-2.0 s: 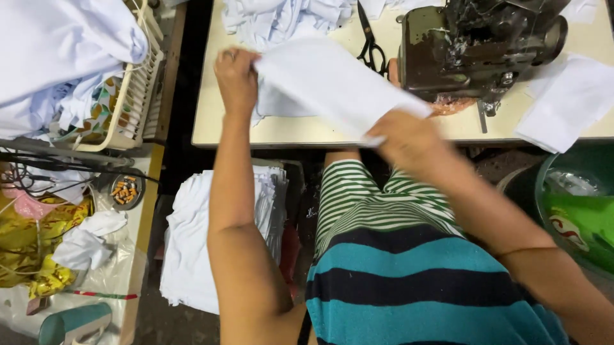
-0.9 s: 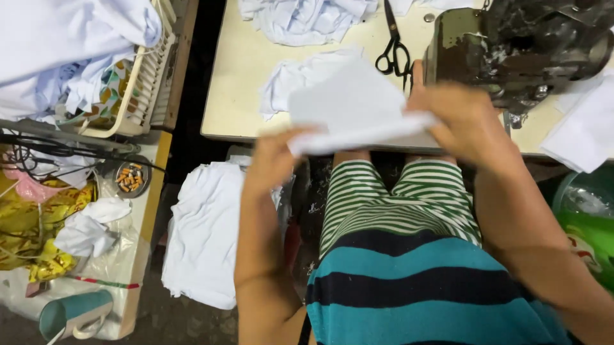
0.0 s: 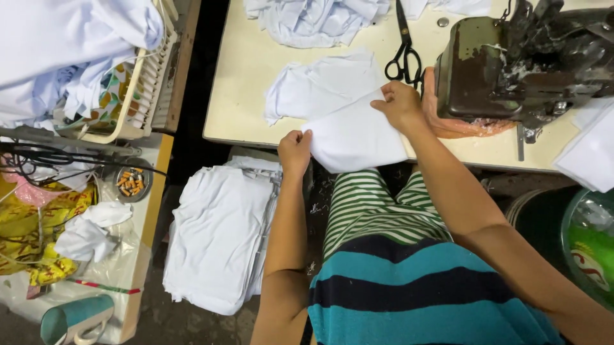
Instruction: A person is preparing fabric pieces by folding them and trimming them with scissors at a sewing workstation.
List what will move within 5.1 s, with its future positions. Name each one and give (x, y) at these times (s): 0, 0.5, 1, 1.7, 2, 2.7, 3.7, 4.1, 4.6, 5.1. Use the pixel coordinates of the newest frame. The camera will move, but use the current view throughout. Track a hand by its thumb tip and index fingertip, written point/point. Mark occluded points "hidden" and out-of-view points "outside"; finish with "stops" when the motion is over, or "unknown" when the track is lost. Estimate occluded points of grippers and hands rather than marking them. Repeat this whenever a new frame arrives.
large black tailor scissors: (405, 44) (405, 44) (405, 44) (405, 44) (405, 44) (405, 40) (429, 180) (414, 182) (404, 171) (405, 161)
white fabric piece: (355, 134) (361, 140) (360, 137) (344, 110) (333, 112) (342, 110) (346, 113) (341, 114) (341, 113) (346, 115)
left hand: (305, 133)/(307, 140) (362, 110)/(356, 100) (337, 126)/(339, 118) (298, 99)/(288, 97) (302, 109)/(288, 106) (368, 101)/(351, 84) (382, 141)/(378, 118) (367, 129)/(366, 130) (369, 132)/(370, 134) (377, 139)/(363, 107)
right hand: (374, 105)/(381, 93) (367, 105)/(379, 93) (384, 159)/(395, 143) (373, 75)/(381, 31) (338, 126)/(355, 94) (399, 71)/(405, 53) (437, 187)/(430, 204) (436, 182)/(415, 209) (420, 165)/(398, 194) (425, 156)/(399, 185)

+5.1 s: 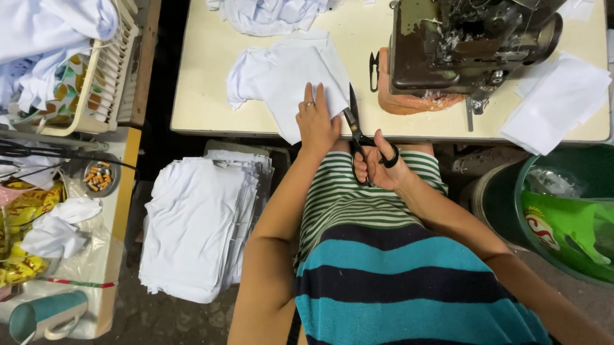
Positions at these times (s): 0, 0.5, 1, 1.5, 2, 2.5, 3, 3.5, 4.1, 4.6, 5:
large black tailor scissors: (357, 133) (355, 135) (354, 138) (357, 129) (361, 132) (360, 131) (362, 128) (360, 137) (363, 141) (366, 127) (365, 122)
white fabric piece: (304, 95) (304, 96) (307, 102) (315, 105) (315, 105) (318, 111) (323, 117) stops
left hand: (336, 118)/(319, 86) (326, 114)/(325, 86) (330, 126)/(326, 92) (339, 130)/(334, 99) (338, 132)/(333, 100) (342, 140)/(337, 107) (348, 144)/(340, 113) (349, 145)/(339, 114) (348, 147)/(340, 100) (355, 142)/(342, 99) (353, 142)/(347, 107)
right hand: (380, 129)/(358, 159) (372, 138)/(362, 162) (384, 133)/(360, 167) (385, 123)/(356, 154) (387, 129)/(366, 159) (376, 127)/(364, 152) (394, 121)/(361, 154) (394, 129)/(363, 166) (393, 133)/(367, 169) (392, 130)/(367, 160) (390, 122)/(366, 152)

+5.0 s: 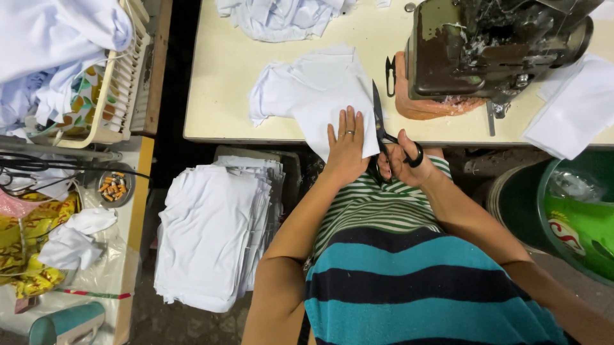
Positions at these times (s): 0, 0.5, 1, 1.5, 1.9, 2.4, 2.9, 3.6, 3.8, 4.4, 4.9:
large black tailor scissors: (380, 129) (379, 131) (382, 134) (386, 138) (383, 143) (385, 125) (382, 119) (356, 52) (361, 51) stops
white fabric piece: (338, 122) (336, 122) (339, 130) (344, 130) (346, 131) (348, 130) (346, 126) (318, 125) (322, 118) (346, 117) (347, 116)
left hand: (367, 149)/(360, 113) (368, 150)/(360, 116) (364, 160)/(360, 123) (369, 160)/(359, 127) (373, 159)/(359, 128) (376, 161)/(362, 133) (356, 165)/(357, 137) (296, 123)/(310, 117) (295, 106)/(309, 96) (331, 161)/(339, 137) (366, 134)/(366, 134)
right hand: (405, 128)/(380, 159) (397, 132)/(386, 157) (409, 135)/(379, 165) (408, 138)/(381, 169) (408, 140)/(380, 172) (406, 125)/(378, 158) (395, 120)/(388, 149) (359, 80)/(344, 60) (357, 115)/(359, 101) (391, 147)/(380, 140) (389, 153)/(386, 126)

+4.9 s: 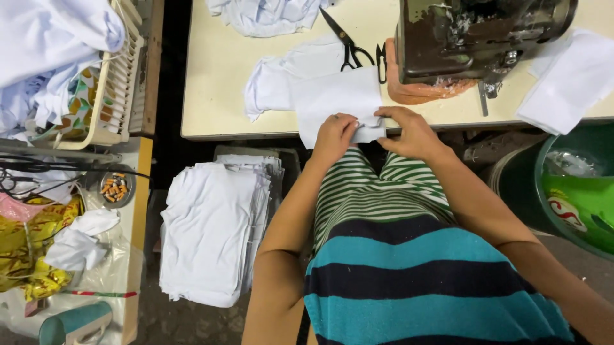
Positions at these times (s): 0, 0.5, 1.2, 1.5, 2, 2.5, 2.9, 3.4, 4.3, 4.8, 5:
large black tailor scissors: (346, 41) (346, 41) (346, 41) (346, 41) (346, 41) (346, 41) (353, 42) (350, 41) (375, 152) (367, 145) (365, 142)
white fabric piece: (338, 106) (343, 107) (347, 122) (347, 120) (348, 120) (354, 119) (352, 119) (313, 108) (286, 68) (290, 74) (291, 77)
left hand: (358, 123)/(359, 124) (325, 131)/(326, 120) (308, 145)/(308, 141) (309, 107)/(306, 111) (312, 111)/(306, 115) (353, 113)/(353, 95) (349, 114)/(342, 103) (308, 100)/(296, 64) (284, 68)/(248, 33) (280, 72)/(260, 49) (281, 74)/(267, 54)
right hand: (381, 140)/(376, 113) (374, 98)/(362, 93) (385, 134)/(383, 128) (379, 102)/(389, 111) (378, 102)/(389, 104) (376, 105)/(388, 97) (358, 66)/(361, 63) (351, 58)/(358, 61) (433, 171)/(393, 192) (425, 157)/(384, 189) (422, 153)/(383, 187)

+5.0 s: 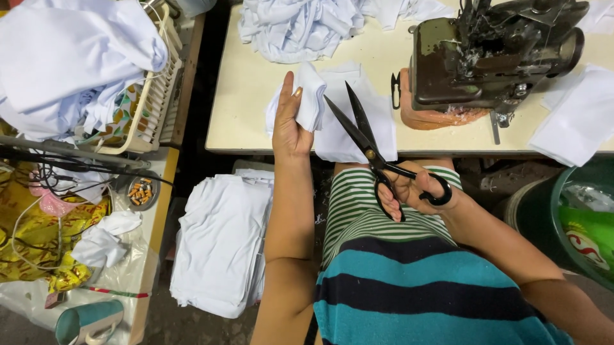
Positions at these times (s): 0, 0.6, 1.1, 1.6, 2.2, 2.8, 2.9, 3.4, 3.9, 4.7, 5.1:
large black tailor scissors: (372, 156) (369, 155) (373, 158) (386, 151) (389, 165) (407, 158) (411, 151) (416, 143) (425, 135) outside outside
white fabric piece: (309, 97) (309, 98) (306, 95) (321, 96) (331, 95) (364, 102) (366, 105) (379, 123) (398, 147) (590, 111) outside
left hand: (300, 94)/(289, 76) (301, 93)/(287, 76) (308, 98)/(273, 67) (334, 117)/(286, 64) (333, 117)/(286, 62) (371, 140)/(320, 70) (375, 144)/(329, 78) (385, 165)/(347, 95) (395, 185)/(382, 116) (584, 124)/(589, 81) outside
right hand: (427, 171)/(389, 202) (423, 168)/(386, 202) (433, 168)/(389, 204) (458, 159)/(404, 198) (438, 195)/(402, 206) (464, 192)/(405, 180) (441, 188)/(398, 183) (444, 180)/(409, 177) (439, 161)/(431, 181) outside outside

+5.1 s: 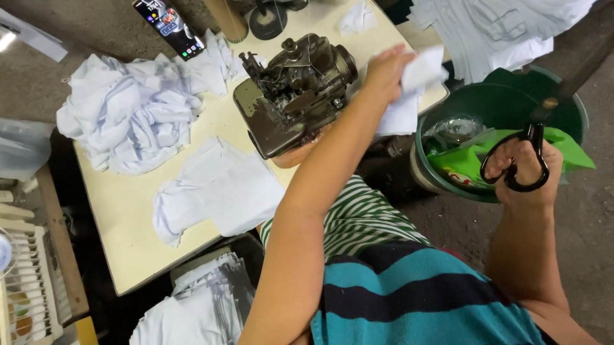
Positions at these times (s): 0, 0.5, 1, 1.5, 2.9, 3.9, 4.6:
large black tailor scissors: (549, 104) (510, 116) (260, 205) (211, 145) (209, 140) (209, 140) (215, 131)
white fabric piece: (418, 75) (390, 105) stops
white fabric piece: (246, 196) (246, 196) (242, 191) (257, 188) (246, 193) (242, 194) (259, 185)
left hand: (415, 55)/(405, 46) (393, 139)/(374, 108) (200, 205)/(177, 206) (211, 205)/(209, 205) (204, 222)/(208, 227) (200, 214)/(192, 211) (238, 192)/(231, 185)
right hand: (520, 137)/(509, 162) (482, 149)/(478, 172) (275, 231)/(273, 221) (226, 155)/(226, 145) (254, 175)/(265, 171) (251, 176)/(257, 171) (237, 135)/(237, 132)

